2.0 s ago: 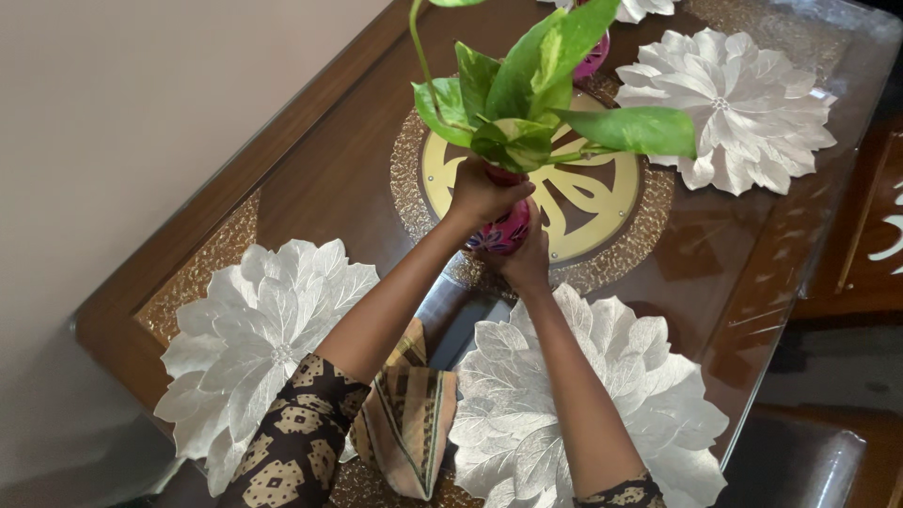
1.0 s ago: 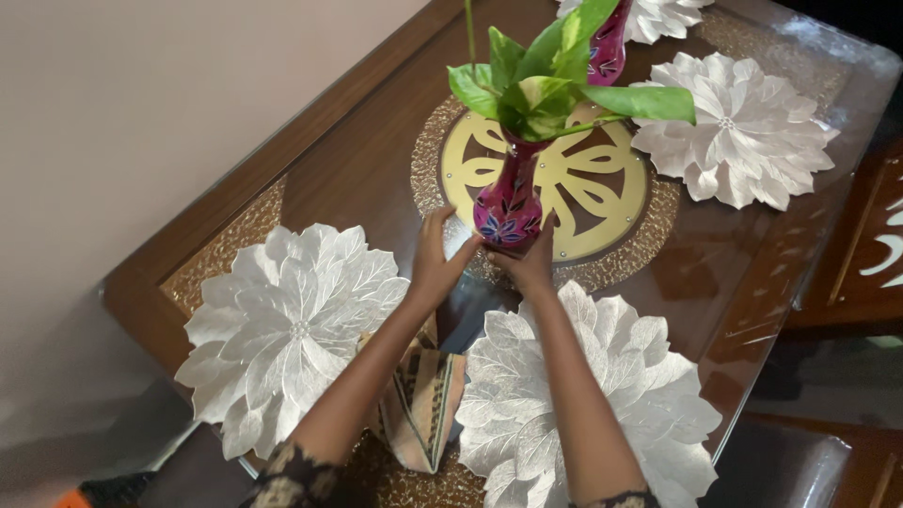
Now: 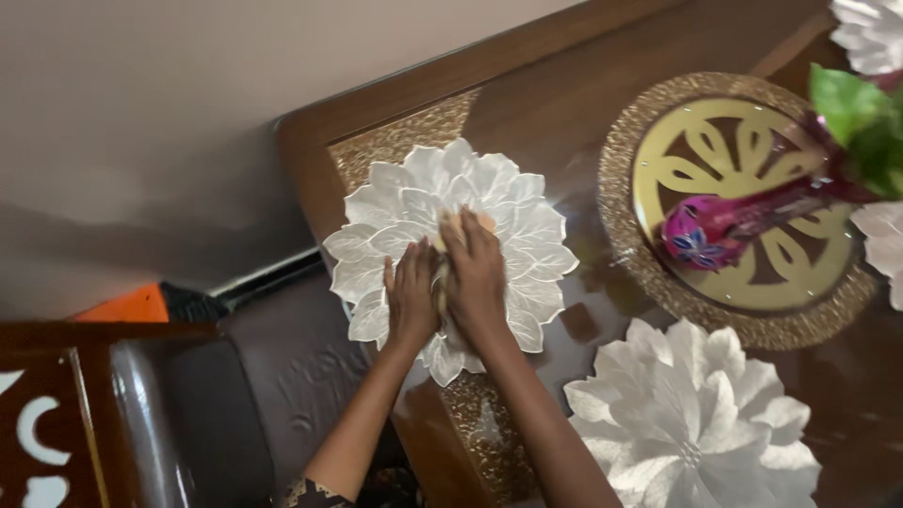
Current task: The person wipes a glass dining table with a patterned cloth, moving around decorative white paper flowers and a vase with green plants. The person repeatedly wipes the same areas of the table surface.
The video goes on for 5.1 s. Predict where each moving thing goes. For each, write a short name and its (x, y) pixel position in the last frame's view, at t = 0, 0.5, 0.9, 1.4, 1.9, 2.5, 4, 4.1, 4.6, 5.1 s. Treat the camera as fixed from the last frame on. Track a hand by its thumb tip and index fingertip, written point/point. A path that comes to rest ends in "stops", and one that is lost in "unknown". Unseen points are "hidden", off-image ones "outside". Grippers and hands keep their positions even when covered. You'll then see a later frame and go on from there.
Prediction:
orange and yellow patterned cloth: (454, 254) (443, 255) (455, 255) (453, 254) (454, 254) (455, 254) (411, 217) (436, 205) (436, 271) (396, 215)
left hand: (437, 275)/(431, 247) (421, 281)/(428, 230) (421, 285)/(433, 232) (422, 286)/(434, 233) (422, 284)/(435, 230) (426, 283)/(436, 231) (409, 260)/(387, 233) (389, 262)/(360, 237) (380, 270)/(348, 244) (382, 277)/(346, 247)
right hand: (451, 263)/(445, 227) (463, 199)/(458, 186) (502, 171)/(518, 161) (504, 153)/(517, 126) (509, 154)/(514, 143) (512, 152)/(530, 145) (401, 252)/(395, 219) (407, 237)/(405, 205) (416, 304)/(414, 271) (370, 256)/(369, 218)

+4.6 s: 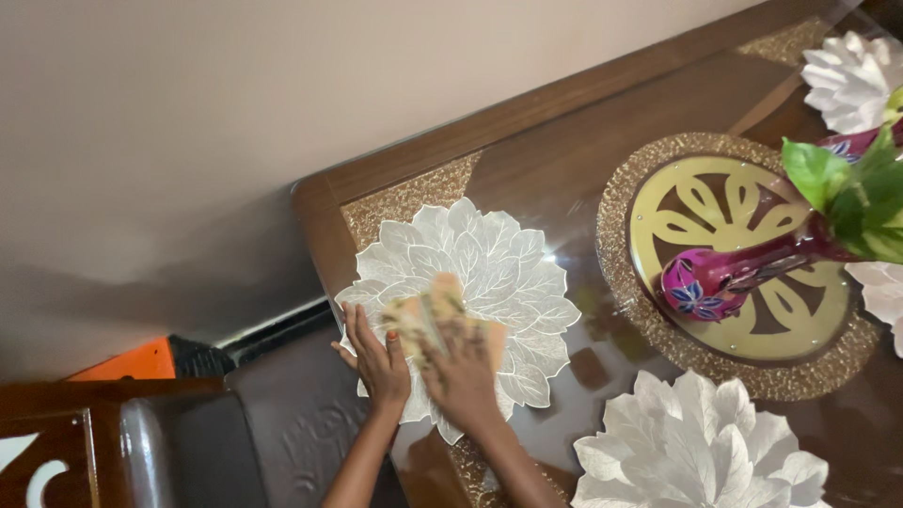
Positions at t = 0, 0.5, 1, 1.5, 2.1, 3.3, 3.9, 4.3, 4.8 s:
orange and yellow patterned cloth: (443, 329) (402, 274) (474, 268) (476, 415) (696, 476) outside outside outside outside
left hand: (390, 331)/(358, 305) (392, 339)/(356, 309) (406, 339)/(372, 303) (441, 349)/(425, 317) outside/(662, 467) outside/(651, 480) outside/(644, 480) outside/(664, 485) outside/(646, 496)
right hand: (425, 364)/(422, 330) (379, 316)/(378, 278) (442, 291)/(453, 260) (485, 469)/(481, 434) (660, 492)/(671, 463) outside outside outside outside

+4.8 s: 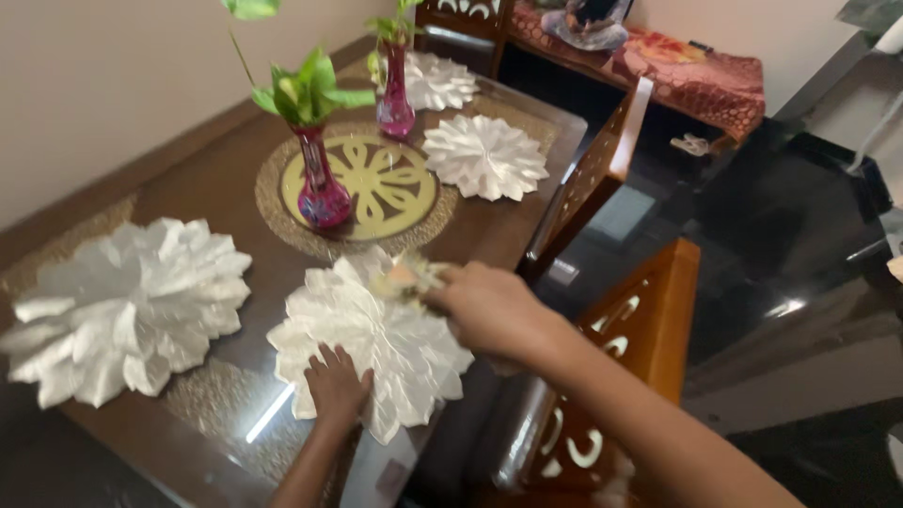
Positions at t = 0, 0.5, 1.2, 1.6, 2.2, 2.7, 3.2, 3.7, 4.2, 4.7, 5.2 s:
orange and yellow patterned cloth: (419, 285) (606, 351) (687, 166) (691, 100) (657, 19) (613, 23) (525, 118) (510, 130) (487, 115) (485, 137) (504, 141)
left hand: (368, 370)/(336, 345) (397, 363)/(360, 338) (567, 233)/(546, 212) (686, 158)/(673, 116) (662, 55)/(652, 31) (608, 61)/(597, 30) (527, 179)/(514, 164) (525, 179)/(482, 169) (523, 180)/(481, 172) (527, 185)/(489, 163) (527, 184)/(493, 153)
right hand: (458, 312)/(431, 305) (600, 341)/(568, 310) (707, 186)/(682, 167) (709, 121)/(692, 102) (674, 37)/(659, 22) (622, 27)/(605, 21) (537, 131)/(522, 121) (506, 141)/(491, 132) (476, 130)/(463, 121) (488, 149)/(473, 146) (507, 156)/(492, 151)

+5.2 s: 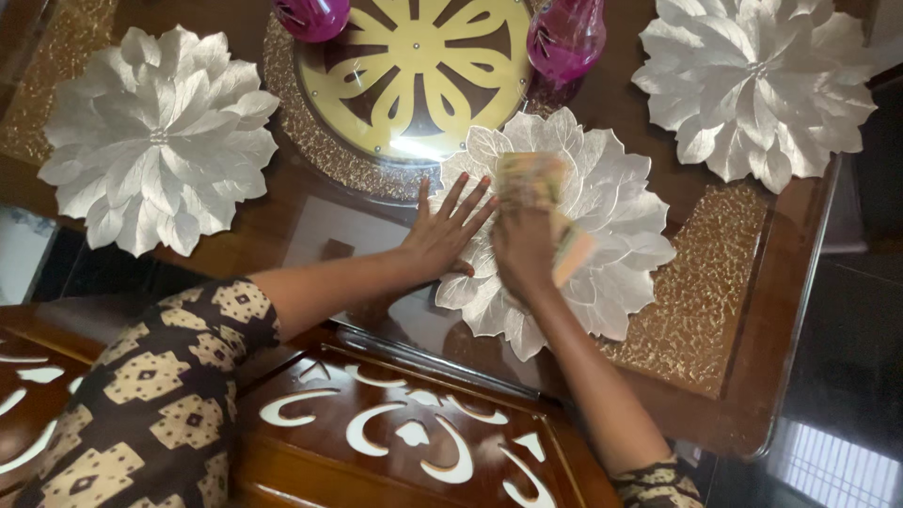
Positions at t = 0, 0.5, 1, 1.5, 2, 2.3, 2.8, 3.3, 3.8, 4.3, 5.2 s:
orange and yellow patterned cloth: (540, 209) (559, 280) (552, 204) (667, 243) (641, 250) (636, 245) (617, 250) (611, 254) (613, 251) (611, 264) (704, 281)
white flower-shaped placemat: (158, 137) (158, 137) (158, 137) (158, 137) (158, 137) (158, 137) (158, 137) (183, 133) (163, 140) (145, 100) (145, 100)
white flower-shaped placemat: (547, 229) (547, 229) (547, 229) (548, 215) (547, 227) (539, 222) (512, 221) stops
left hand: (471, 280)/(496, 196) (471, 290)/(497, 238) (466, 296)/(495, 246) (457, 215)/(434, 161) (453, 210)/(439, 188) (439, 203)/(427, 188) (404, 186)/(388, 160) (160, 204)/(77, 194) (95, 224)/(98, 217) (390, 188)/(377, 148) (505, 292)/(546, 209)
right hand: (494, 224)/(505, 192) (529, 311)/(524, 281) (498, 228)/(500, 188) (639, 240)/(658, 209) (618, 244)/(633, 213) (604, 244)/(615, 213) (585, 255)/(593, 225) (584, 257)/(590, 235) (587, 254)/(593, 232) (580, 266)/(588, 240) (700, 254)/(728, 243)

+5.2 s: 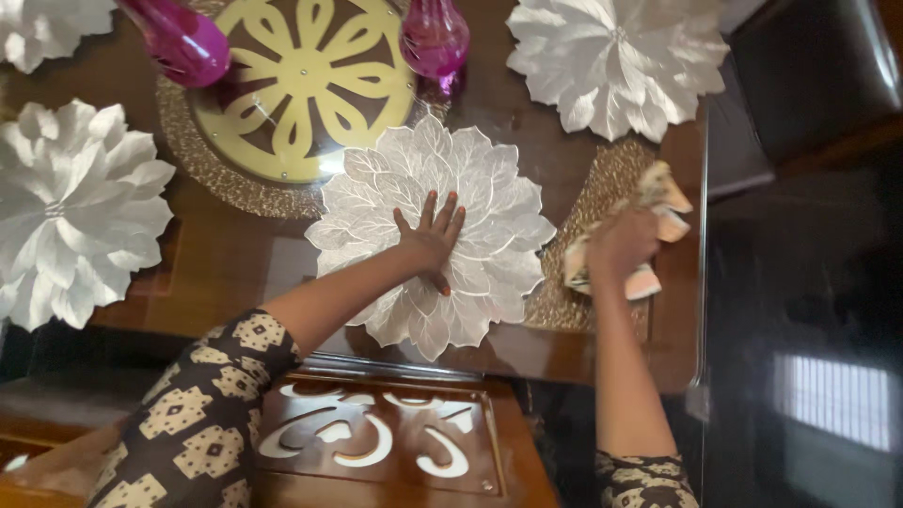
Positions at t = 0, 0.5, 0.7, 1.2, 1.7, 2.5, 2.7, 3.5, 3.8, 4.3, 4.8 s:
orange and yellow patterned cloth: (631, 233) (632, 205) (665, 269) (680, 256) (692, 233) (628, 218) (664, 252) (373, 222) (285, 189) (235, 195) (269, 106)
right hand: (618, 209)/(641, 190) (617, 200)/(628, 179) (648, 257)/(674, 230) (657, 240)/(684, 212) (677, 220)/(714, 193) (606, 209)/(620, 194) (648, 237)/(684, 210) (373, 213)/(347, 164) (286, 173)/(246, 134) (221, 232)/(199, 192) (243, 121)/(234, 77)

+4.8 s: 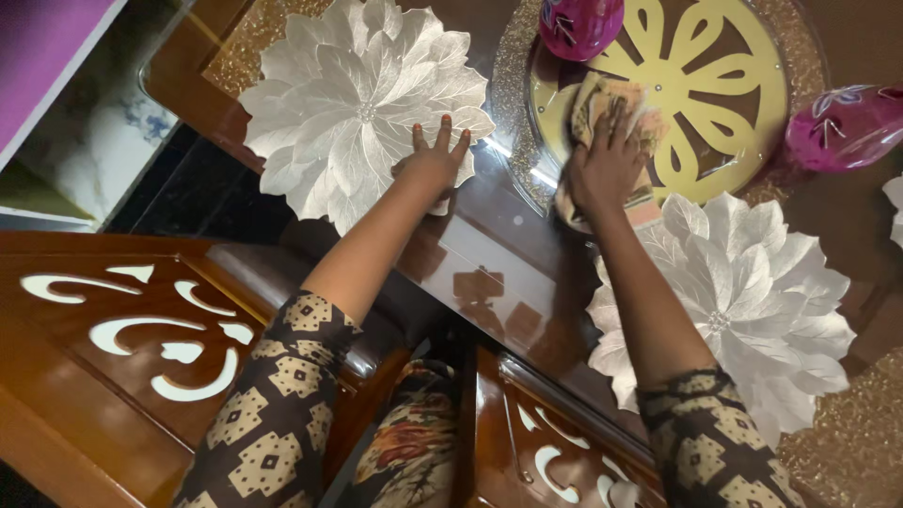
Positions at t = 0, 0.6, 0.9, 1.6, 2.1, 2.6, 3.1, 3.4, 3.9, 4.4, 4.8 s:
orange and yellow patterned cloth: (610, 152) (514, 284) (559, 184) (607, 167) (551, 195) (617, 310) (697, 252) (863, 400) (834, 434) outside (860, 395)
left hand: (438, 195)/(468, 129) (439, 200)/(463, 130) (432, 204)/(464, 132) (433, 207)/(464, 134) (430, 212)/(463, 139) (435, 211)/(476, 145) (599, 320)/(664, 252) (593, 323)/(673, 279) (601, 340)/(657, 287) (603, 344)/(684, 287) (602, 340)/(685, 283)
right hand: (572, 147)/(600, 105) (530, 272)/(508, 255) (555, 172)/(567, 132) (590, 148)/(610, 112) (535, 186)/(541, 150) (630, 327)/(614, 300) (694, 286)/(714, 252) (837, 401)/(892, 386) (810, 439)/(821, 425) (889, 431)/outside (829, 405)/(817, 404)

